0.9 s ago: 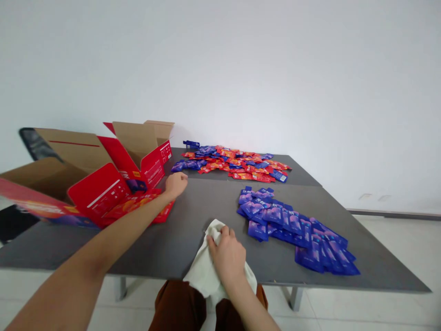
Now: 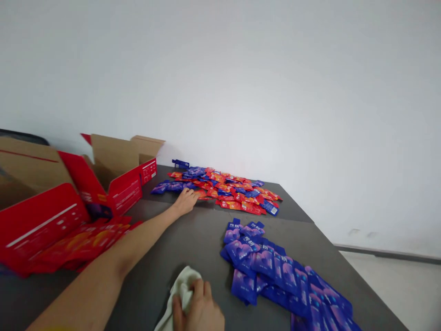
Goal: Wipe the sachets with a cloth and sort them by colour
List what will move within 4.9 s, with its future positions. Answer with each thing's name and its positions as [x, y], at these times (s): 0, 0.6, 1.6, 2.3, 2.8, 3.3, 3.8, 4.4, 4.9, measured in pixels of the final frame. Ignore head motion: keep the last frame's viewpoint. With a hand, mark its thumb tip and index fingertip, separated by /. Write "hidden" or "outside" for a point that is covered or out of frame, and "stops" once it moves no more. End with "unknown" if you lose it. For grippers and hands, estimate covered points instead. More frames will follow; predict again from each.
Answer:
white cloth: [178, 296] outside outside outside [167, 323] outside outside outside outside
red sachet: [201, 194] [177, 274] [187, 279] [146, 297] [142, 297] [189, 276] [184, 274] [181, 269] [142, 188]
left hand: [196, 203]/[202, 198] [146, 304]/[157, 291] outside/[139, 329] outside [124, 329]/[134, 319] [136, 303]/[138, 305] [137, 310]/[145, 297] [135, 307]/[139, 306] [121, 202]/[125, 197]
right hand: [183, 300]/[189, 292] [183, 317]/[202, 302] [137, 306]/[154, 294] [159, 281]/[170, 275] [189, 260]/[194, 261] [134, 293]/[152, 277] [131, 306]/[147, 290] [140, 301]/[158, 290] [177, 282]/[188, 283]

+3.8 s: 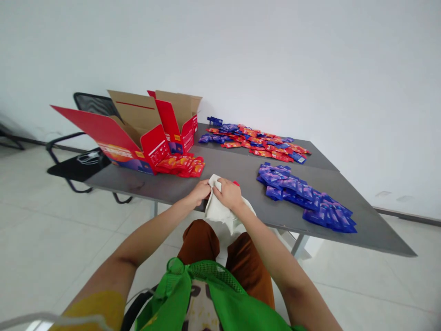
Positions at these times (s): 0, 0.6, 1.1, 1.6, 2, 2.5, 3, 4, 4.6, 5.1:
white cloth: [220, 210] [219, 213] [227, 204] [226, 206] [227, 207] [225, 206] [235, 201] [236, 214] [242, 204] [240, 195]
red sachet: [234, 186] [232, 184] [202, 132] [202, 141] [201, 147] [201, 154] stops
red sachet: hidden hidden hidden hidden hidden [238, 151] [224, 181] [218, 195] [224, 201] [226, 195]
left hand: [216, 191]/[218, 188] [213, 191]/[215, 191] [197, 136]/[196, 135] [205, 150]/[203, 150] [224, 141]/[224, 141] [233, 152]/[237, 150] [222, 176]/[232, 180] [218, 203]/[223, 194] [234, 207]/[221, 188] [228, 201]/[222, 189]
right hand: [213, 188]/[217, 186] [216, 188]/[222, 188] [234, 185]/[239, 188] [234, 185]/[239, 189] [234, 188]/[237, 191] [231, 188]/[234, 190] [250, 183]/[248, 189] [225, 184]/[230, 183] [229, 180]/[236, 178] [236, 172]/[241, 172]

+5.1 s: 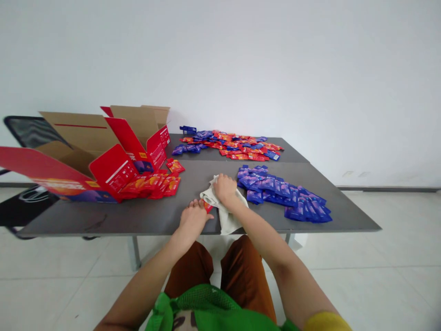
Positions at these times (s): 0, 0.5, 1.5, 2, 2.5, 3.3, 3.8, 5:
white cloth: [222, 204] [205, 228] [222, 214] [222, 213] [223, 219] [221, 207] [222, 220] [212, 230]
red sachet: [207, 207] [208, 190] [198, 207] [171, 158] [176, 168] [173, 166] stops
red sachet: hidden hidden hidden hidden hidden [224, 150] hidden [206, 193]
left hand: [210, 213]/[202, 202] [199, 201]/[200, 197] [196, 204]/[199, 204] [174, 155]/[173, 155] [180, 160]/[179, 158] [227, 152]/[223, 151] unknown
right hand: [214, 180]/[220, 179] [191, 205]/[196, 199] [213, 190]/[221, 189] [220, 190]/[227, 191] [222, 197]/[229, 197] [222, 200]/[226, 198] [223, 196]/[229, 196] [190, 208]/[194, 201]

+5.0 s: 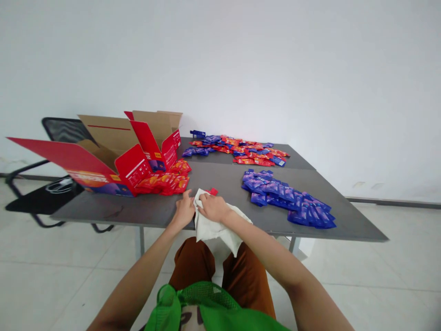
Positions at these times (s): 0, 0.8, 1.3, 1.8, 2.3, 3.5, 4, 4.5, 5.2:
white cloth: [215, 228] [215, 210] [221, 201] [217, 218] [216, 217] [231, 214] [230, 215] [228, 217] [227, 219]
red sachet: [212, 193] [200, 207] [199, 205] [199, 203] hidden [193, 169] [187, 167] stops
right hand: [196, 206]/[200, 199] [207, 184]/[213, 183] [221, 170]/[227, 174] [206, 194]/[211, 192] [200, 199]/[205, 194] [226, 198]/[230, 194] [226, 198]/[230, 194] [224, 200]/[229, 196] [223, 202]/[227, 198]

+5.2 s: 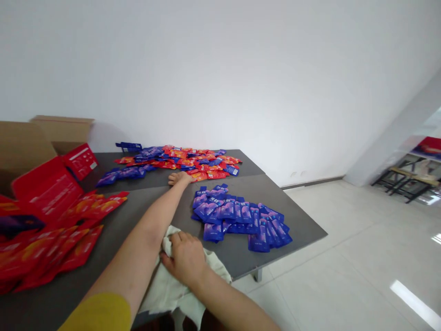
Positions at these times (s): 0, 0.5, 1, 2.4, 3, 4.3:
white cloth: [172, 285] [174, 284] [163, 295] [172, 289] [153, 297] [165, 312]
red sachet: [198, 177] [151, 195] hidden [141, 257] [97, 314] [106, 281]
left hand: [199, 175]/[185, 175] [156, 178]/[148, 178] unknown
right hand: [164, 257]/[172, 245] [165, 255]/[172, 243] [138, 287]/[151, 256] [136, 283]/[140, 267] [131, 268]/[130, 247] [144, 299]/[151, 283]

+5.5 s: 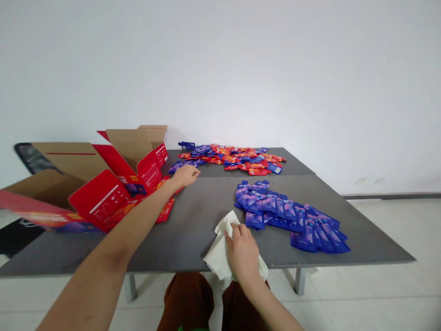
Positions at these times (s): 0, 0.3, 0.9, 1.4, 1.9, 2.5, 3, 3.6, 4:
white cloth: [222, 253] [220, 253] [221, 251] [223, 256] [223, 261] [219, 260] [213, 231] [213, 230] [220, 249]
red sachet: hidden [233, 167] [236, 169] [229, 165] [205, 228] [200, 217] hidden hidden hidden
left hand: [197, 175]/[199, 175] [223, 170]/[223, 168] [234, 171]/[228, 163] [218, 160]/[220, 160] [206, 206]/[206, 204] [204, 239]/[198, 218] [195, 238]/[203, 219] [185, 237]/[199, 221] unknown
right hand: [229, 233]/[231, 226] [230, 238]/[228, 227] [229, 239]/[227, 228] [231, 236]/[229, 228] [227, 237]/[227, 228] [205, 234]/[207, 228] [194, 211]/[204, 211] [194, 213]/[203, 212] [200, 238]/[206, 230]

